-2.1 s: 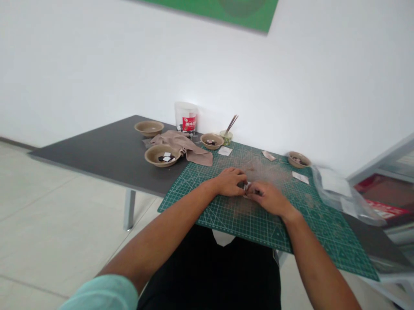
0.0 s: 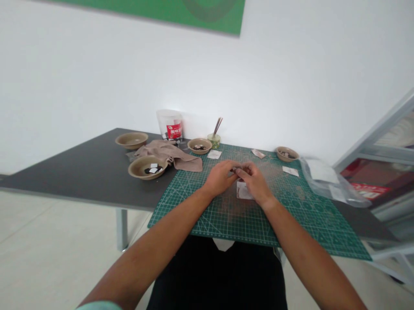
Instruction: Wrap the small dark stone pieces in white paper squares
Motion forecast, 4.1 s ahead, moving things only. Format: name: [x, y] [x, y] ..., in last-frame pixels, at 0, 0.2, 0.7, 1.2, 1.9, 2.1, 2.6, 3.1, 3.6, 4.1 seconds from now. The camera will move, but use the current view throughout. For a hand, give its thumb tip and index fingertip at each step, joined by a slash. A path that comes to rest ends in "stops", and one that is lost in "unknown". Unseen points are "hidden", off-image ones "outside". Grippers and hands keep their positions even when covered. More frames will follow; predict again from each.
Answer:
small dark stone piece: [236, 169] [237, 171] [241, 169] [242, 171] [243, 173] [241, 174] [240, 173] [221, 200] [238, 166] [245, 162]
left hand: [239, 173]/[241, 169] [240, 174]/[241, 170] [242, 174]/[244, 167] [241, 176]/[243, 168] [242, 177]/[241, 171] [243, 180]/[243, 175] [237, 170]/[239, 173] [217, 155]/[222, 161] [233, 157]/[233, 164] [248, 167]/[247, 162]
right hand: [237, 170]/[239, 170] [240, 169]/[240, 170] [247, 169]/[244, 170] [248, 170]/[246, 172] [249, 172]/[247, 172] [247, 174]/[246, 175] [242, 176]/[242, 178] [219, 203]/[219, 205] [239, 170]/[239, 171] [250, 161]/[250, 163]

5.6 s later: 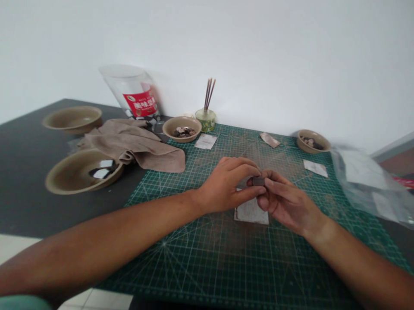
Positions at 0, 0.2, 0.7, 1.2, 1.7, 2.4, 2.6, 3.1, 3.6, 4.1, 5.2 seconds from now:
small dark stone piece: [257, 182] [258, 184] [258, 182] [264, 183] [264, 178] [263, 176] [263, 176] [259, 178] [260, 183] [254, 204] [259, 201]
left hand: [264, 191]/[260, 180] [265, 193]/[261, 180] [264, 193]/[263, 183] [262, 188]/[271, 181] [262, 185]/[267, 173] [262, 180]/[264, 171] [263, 182]/[265, 172] [263, 188]/[263, 176] [260, 179]/[258, 182] [240, 190]/[251, 186] [239, 207]/[241, 192]
right hand: [266, 181]/[260, 179] [266, 182]/[261, 180] [266, 183]/[262, 181] [270, 182]/[266, 179] [270, 178]/[265, 177] [270, 183]/[266, 176] [271, 179]/[266, 176] [266, 182]/[263, 178] [263, 187]/[260, 184] [253, 211]/[247, 206] [255, 205]/[251, 205]

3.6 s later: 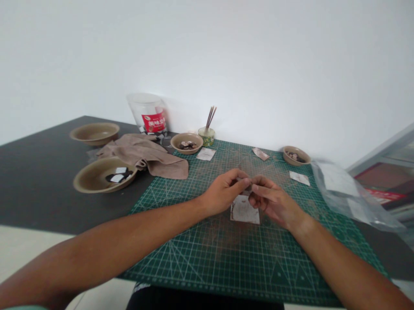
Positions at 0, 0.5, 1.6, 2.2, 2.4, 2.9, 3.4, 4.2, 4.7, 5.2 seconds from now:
small dark stone piece: [250, 185] [247, 206] [251, 203] [251, 204] [250, 204] [248, 205] [247, 205] [251, 193] [256, 205] [251, 210]
left hand: [250, 181]/[249, 185] [235, 194]/[244, 191] [234, 209]/[236, 196] [235, 210]/[237, 196] [235, 211]/[237, 195] stops
right hand: [252, 187]/[251, 186] [246, 211]/[241, 208] [248, 207]/[244, 207] [249, 208]/[244, 209] [249, 208]/[244, 210] [248, 208]/[243, 210] [246, 207]/[242, 209] [247, 200]/[247, 204] [249, 207]/[250, 211] [246, 212]/[248, 214]

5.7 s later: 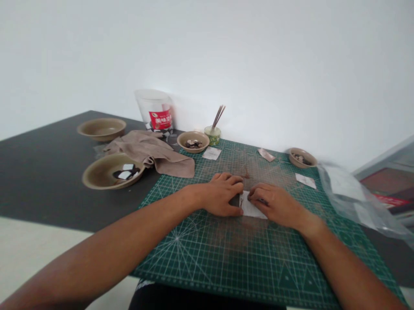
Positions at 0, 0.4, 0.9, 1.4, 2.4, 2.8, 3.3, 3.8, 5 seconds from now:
small dark stone piece: [255, 199] [254, 203] [252, 196] [262, 195] [253, 202] [256, 206] [254, 192] [260, 203] [264, 210]
right hand: [253, 202]/[252, 205] [251, 206]/[250, 210] [253, 202]/[253, 204] [257, 202]/[257, 206] [252, 205]/[250, 209] [255, 206]/[253, 210] [254, 200]/[252, 204] [251, 206]/[251, 210] [256, 212]/[256, 216]

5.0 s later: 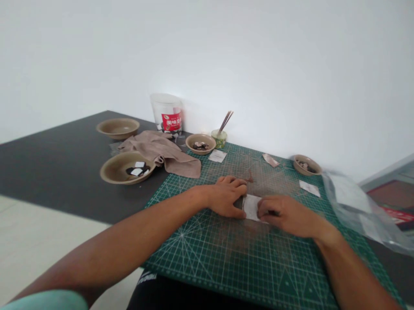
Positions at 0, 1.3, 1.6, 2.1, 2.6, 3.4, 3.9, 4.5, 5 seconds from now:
small dark stone piece: [267, 213] [256, 211] [264, 215] [256, 200] [262, 196] [271, 208] [263, 212] [263, 197] [261, 214]
right hand: [258, 214]/[258, 218] [256, 210]/[256, 214] [258, 215]/[258, 218] [256, 204]/[256, 207] [256, 203]/[256, 207] [263, 213]/[264, 217] [257, 210]/[257, 213] [258, 205]/[255, 207] [256, 210]/[254, 214]

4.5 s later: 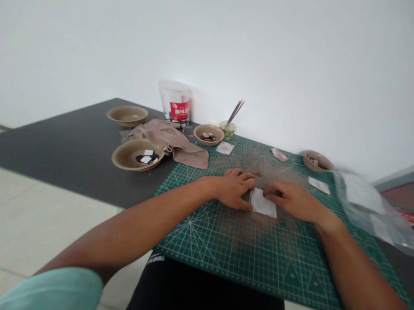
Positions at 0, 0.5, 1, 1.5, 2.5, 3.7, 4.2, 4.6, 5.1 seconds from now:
small dark stone piece: [272, 193] [269, 209] [265, 190] [275, 202] [272, 191] [276, 208] [263, 202] [263, 196] [274, 196]
right hand: [266, 200]/[263, 202] [264, 205]/[261, 209] [264, 197]/[262, 200] [266, 204]/[266, 208] [268, 198]/[267, 201] [268, 208]/[267, 211] [262, 203]/[261, 206] [264, 200]/[262, 203] [268, 203]/[265, 205]

